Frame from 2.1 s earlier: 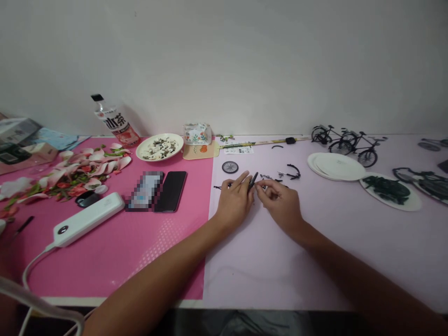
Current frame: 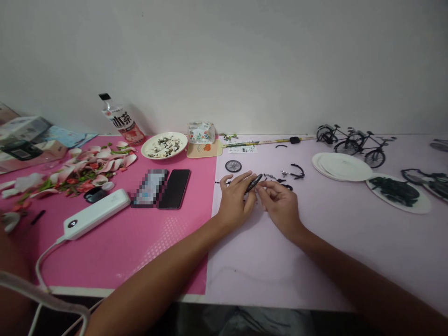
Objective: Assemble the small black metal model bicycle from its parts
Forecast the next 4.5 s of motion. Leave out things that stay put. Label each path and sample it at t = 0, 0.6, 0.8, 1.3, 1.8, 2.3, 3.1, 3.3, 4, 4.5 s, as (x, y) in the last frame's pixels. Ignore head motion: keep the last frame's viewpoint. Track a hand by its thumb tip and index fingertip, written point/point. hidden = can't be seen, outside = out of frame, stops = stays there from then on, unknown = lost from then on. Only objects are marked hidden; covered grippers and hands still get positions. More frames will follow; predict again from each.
left hand: (249, 189)/(257, 178) (251, 191)/(258, 180) (251, 191)/(259, 180) (251, 191)/(258, 178) (254, 192)/(256, 173) (261, 193)/(258, 170) stops
right hand: (255, 187)/(257, 189) (256, 187)/(257, 190) (256, 187)/(257, 190) (255, 187)/(257, 189) (259, 184)/(260, 186) stops

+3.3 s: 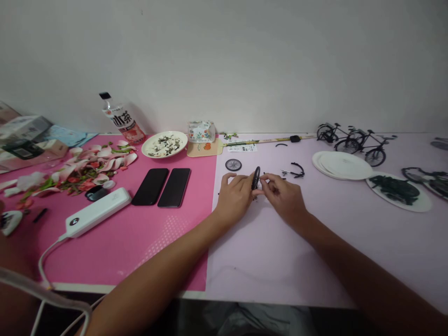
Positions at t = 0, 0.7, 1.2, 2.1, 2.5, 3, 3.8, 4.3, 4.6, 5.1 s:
left hand: (261, 190)/(255, 174) (262, 191)/(257, 174) (262, 191)/(256, 174) (263, 191)/(257, 173) (257, 185)/(252, 177) (254, 184)/(251, 192) (254, 187)/(256, 178) stops

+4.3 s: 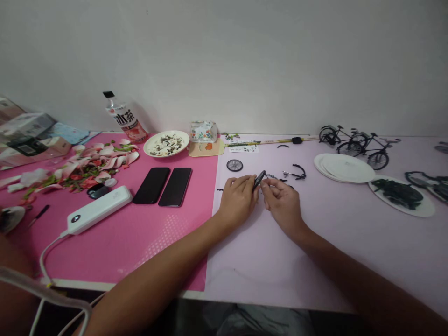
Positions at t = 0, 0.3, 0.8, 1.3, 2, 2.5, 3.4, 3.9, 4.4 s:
black model bicycle frame with wheel: (257, 182) (257, 182) (258, 181) (259, 181) (259, 182) (259, 181) (256, 171) (239, 169) (227, 164)
left hand: (256, 188)/(258, 178) (255, 188)/(258, 178) (256, 188)/(257, 177) (257, 187)/(257, 175) (257, 188)/(258, 176) (251, 188)/(258, 174) (254, 179)/(243, 165) (246, 171)/(242, 168) (234, 164)/(230, 166)
right hand: (260, 181)/(261, 187) (259, 182)/(261, 187) (260, 181)/(261, 187) (260, 181)/(262, 186) (260, 182)/(262, 187) (277, 177)/(265, 187) (266, 178)/(271, 179) (265, 178)/(272, 175) (248, 196)/(248, 194)

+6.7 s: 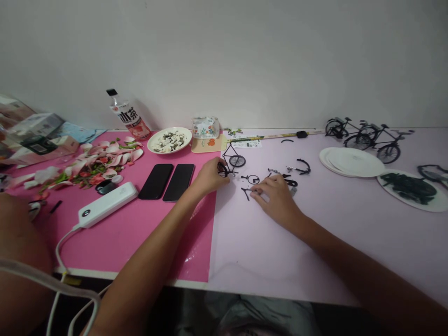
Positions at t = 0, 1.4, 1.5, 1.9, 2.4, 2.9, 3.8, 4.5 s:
black model bicycle frame with wheel: (227, 161) (223, 176) (222, 177) (211, 179) stops
small black L-shaped crank piece: (247, 192) (267, 181) (265, 181) (251, 188) (247, 189) (240, 188) (237, 179) (243, 185)
left hand: (226, 180)/(226, 168) (226, 186)/(214, 174) (226, 189)/(215, 174) (258, 181)/(252, 186) (251, 186)/(252, 185) (250, 187)/(250, 189) (247, 176)/(245, 173) (248, 179)/(249, 179)
right hand: (250, 193)/(249, 192) (263, 179)/(265, 178) (264, 179)/(266, 178) (261, 183)/(262, 181) (262, 181)/(263, 176) (256, 186)/(254, 185) (263, 191)/(261, 197) (260, 193)/(258, 201)

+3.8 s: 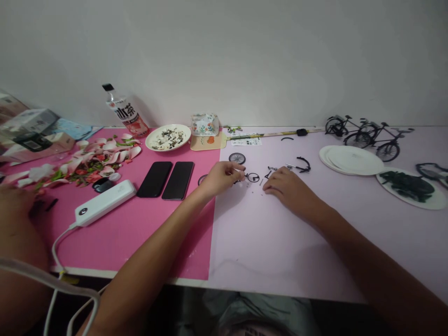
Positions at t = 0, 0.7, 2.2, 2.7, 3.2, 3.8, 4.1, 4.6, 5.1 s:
small black L-shaped crank piece: (238, 176) (243, 183) (259, 191) (260, 185) (261, 186) (262, 186) (260, 185) (258, 176) (257, 178)
tiny screwdriver: (300, 168) (300, 168) (300, 168) (300, 168) (300, 168) (300, 168) (297, 159) (269, 175) (270, 177)
left hand: (247, 174)/(245, 171) (248, 177)/(249, 177) (268, 183)/(266, 185) (263, 187)/(265, 188) (267, 187)/(265, 189) (267, 185)/(264, 185) (265, 181)/(260, 183) (259, 174)/(254, 176) (259, 174)/(255, 176)
right hand: (263, 189)/(261, 195) (259, 191)/(258, 199) (269, 176)/(263, 180) (264, 180)/(264, 180) (271, 176)/(264, 180) (295, 169)/(295, 172) (299, 160)/(296, 163) (269, 177)/(265, 177) (269, 178)/(264, 180)

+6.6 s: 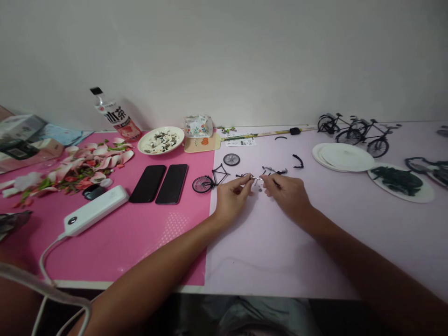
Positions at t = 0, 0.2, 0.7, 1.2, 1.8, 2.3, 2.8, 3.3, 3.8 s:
small black L-shaped crank piece: (251, 179) (252, 181) (252, 182) (252, 183) (251, 183) (251, 185) (251, 186) (235, 168) (230, 168)
tiny screwdriver: (264, 177) (266, 180) (265, 177) (265, 176) (265, 177) (264, 182) (263, 183) (258, 183) (254, 184)
left hand: (255, 181)/(254, 176) (255, 181)/(254, 177) (256, 181)/(254, 180) (253, 181)/(252, 179) (253, 181)/(252, 179) (254, 183)/(255, 183) (254, 182)/(254, 182) (237, 162)/(233, 164) (234, 157)/(230, 164)
right hand: (262, 178)/(265, 189) (260, 181)/(263, 182) (262, 178)/(264, 185) (261, 178)/(260, 180) (261, 177)/(260, 180) (264, 176)/(265, 190) (262, 177)/(265, 189) (253, 184)/(252, 187) (246, 184)/(244, 184)

